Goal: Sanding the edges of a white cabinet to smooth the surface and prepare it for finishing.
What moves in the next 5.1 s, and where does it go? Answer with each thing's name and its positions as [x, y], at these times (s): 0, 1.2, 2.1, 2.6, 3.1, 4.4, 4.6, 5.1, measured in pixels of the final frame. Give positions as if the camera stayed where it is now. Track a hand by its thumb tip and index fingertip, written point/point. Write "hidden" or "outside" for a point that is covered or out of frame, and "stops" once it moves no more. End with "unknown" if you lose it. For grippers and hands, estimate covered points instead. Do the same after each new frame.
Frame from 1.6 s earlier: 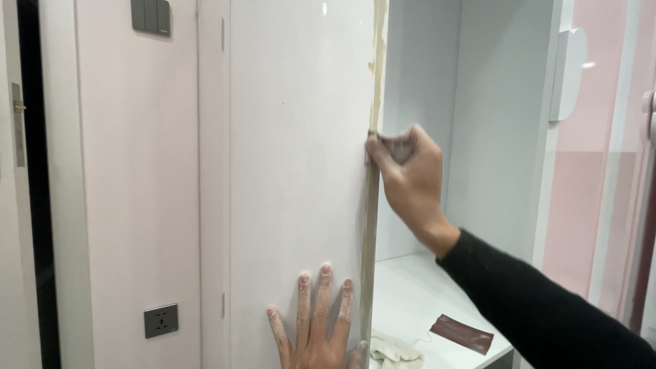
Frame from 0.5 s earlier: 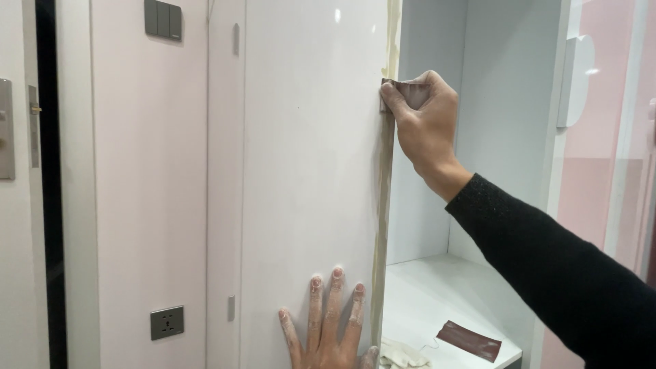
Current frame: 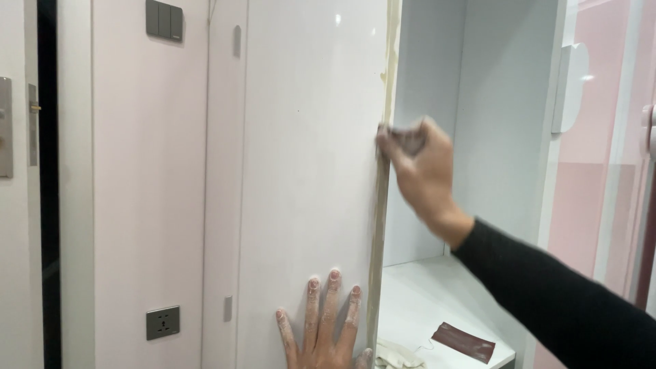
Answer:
small folded piece of sandpaper: [402, 140] [404, 195] [422, 339] [419, 344] [389, 339] [384, 358] [383, 344] [393, 217]
left hand: [376, 341]/[356, 290] [385, 335]/[366, 300] [406, 350]/[393, 318] [417, 357]/[402, 325] [400, 344]/[386, 314] [396, 351]/[388, 339] [398, 336]/[387, 328] [403, 210]/[398, 209]
right hand: [379, 131]/[400, 145] [384, 185]/[414, 199] [413, 338]/[428, 350] [405, 347]/[416, 348] [404, 363]/[402, 313] [401, 355]/[396, 346] [404, 343]/[397, 341] [407, 291]/[392, 284]

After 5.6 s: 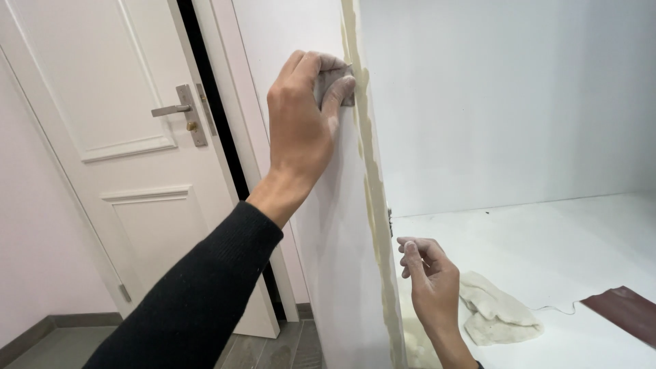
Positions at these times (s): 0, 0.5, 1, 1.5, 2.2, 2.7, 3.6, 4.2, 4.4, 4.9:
small folded piece of sandpaper: [337, 87] [329, 37] [334, 79] [335, 54] [337, 17] [335, 37] [332, 70] [350, 128] [329, 19] [328, 52]
left hand: [347, 73]/[342, 70] [343, 37]/[336, 34] [348, 67]/[339, 69] unknown
right hand: [410, 245]/[396, 248] [406, 248]/[393, 255] [404, 249]/[392, 253] [407, 254]/[389, 251] stops

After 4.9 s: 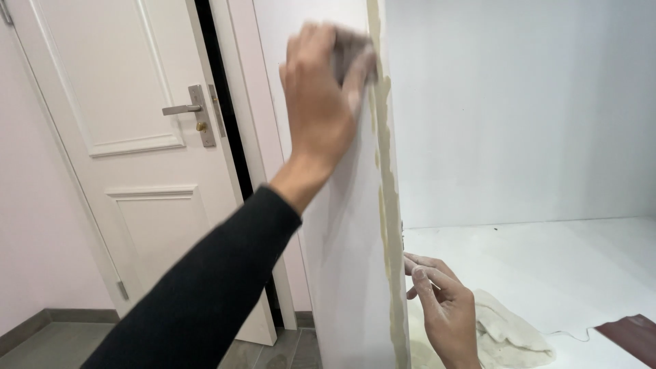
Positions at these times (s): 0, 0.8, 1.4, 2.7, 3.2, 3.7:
small folded piece of sandpaper: [355, 57] [355, 29] [362, 50] [365, 87] [358, 110] [366, 106]
left hand: [370, 55]/[362, 57] [369, 21]/[360, 12] [371, 46]/[366, 48] [371, 82]/[361, 89] [369, 103]/[359, 104] [375, 98]/[361, 106]

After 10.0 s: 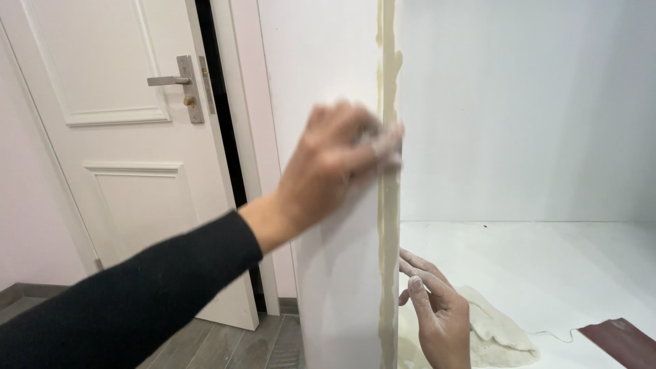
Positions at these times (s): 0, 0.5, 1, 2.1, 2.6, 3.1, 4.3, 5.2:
small folded piece of sandpaper: [381, 147] [368, 21] [376, 34] [379, 252] [378, 178] hidden [174, 258] [210, 257]
left hand: [400, 160]/[402, 134] [388, 42]/[388, 31] [399, 57]/[393, 30] [395, 233]/[400, 212] [397, 171]/[393, 144] unknown
right hand: [413, 276]/[394, 259] [415, 274]/[391, 285] [414, 277]/[394, 301] [416, 276]/[395, 279] [417, 275]/[400, 307] [418, 280]/[395, 292] [327, 261]/[360, 199] [299, 2]/outside

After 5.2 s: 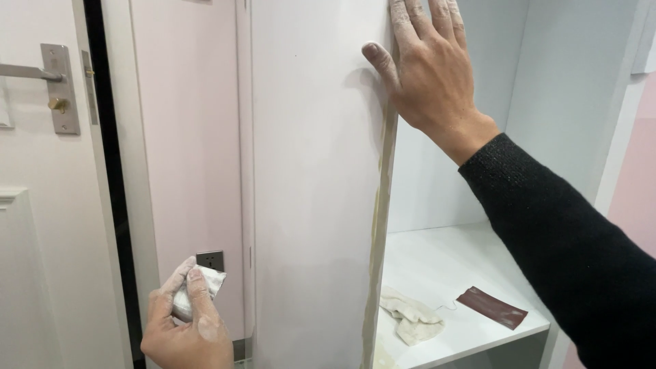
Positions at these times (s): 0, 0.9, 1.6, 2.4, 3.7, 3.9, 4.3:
small folded piece of sandpaper: [199, 290] [219, 291] [233, 291] [241, 295] [276, 296] [274, 300] [273, 262]
left hand: [190, 272]/[191, 265] [216, 272]/[216, 262] [231, 273]/[232, 262] [238, 275]/[240, 263] [277, 274]/[276, 262] [276, 278]/[274, 265] [270, 243]/[272, 226]
right hand: [366, 46]/outside [360, 258]/[374, 185] [363, 345]/[367, 272] [389, 315]/[384, 243] outside/[360, 316] [367, 291]/[376, 214] [361, 65]/outside

